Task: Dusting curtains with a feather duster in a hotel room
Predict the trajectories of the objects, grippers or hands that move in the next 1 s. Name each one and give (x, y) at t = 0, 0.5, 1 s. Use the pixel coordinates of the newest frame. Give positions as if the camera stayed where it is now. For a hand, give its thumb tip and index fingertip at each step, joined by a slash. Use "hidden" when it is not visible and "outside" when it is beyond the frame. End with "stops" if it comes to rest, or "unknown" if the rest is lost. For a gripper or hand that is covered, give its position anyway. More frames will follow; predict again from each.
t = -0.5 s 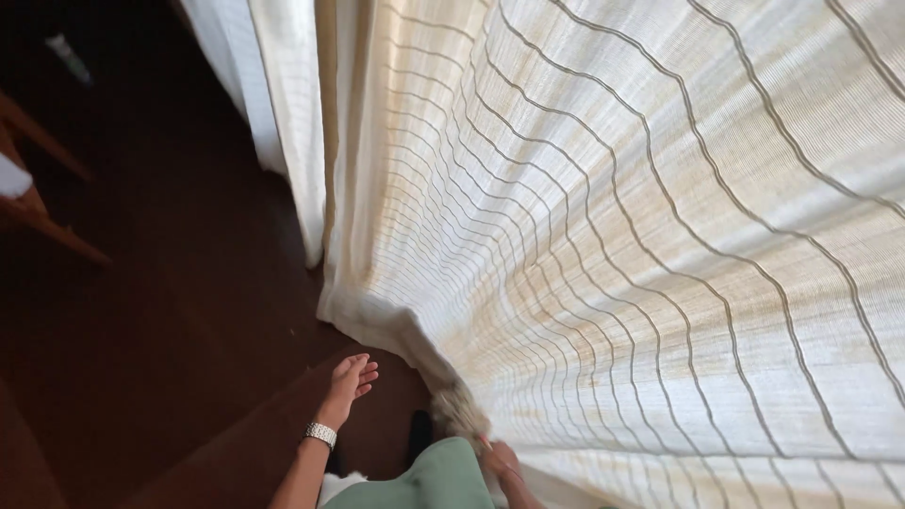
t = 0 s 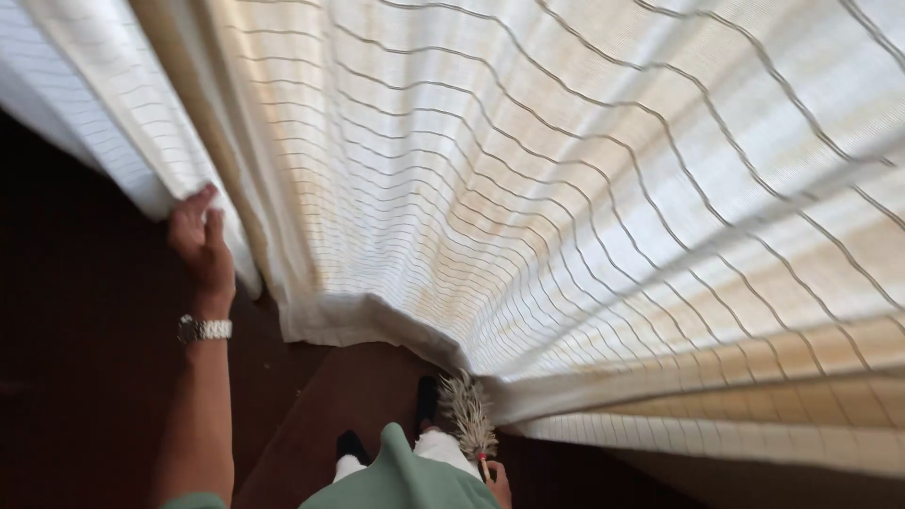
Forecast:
feather duster: (470, 417) outside outside
cream striped curtain: (523, 205) (553, 245) (613, 276)
left hand: (213, 214)/(205, 196) (334, 145)/(288, 103) (457, 230)/(454, 195)
right hand: (491, 473)/(486, 466) (517, 505)/(516, 499) outside/(559, 508)

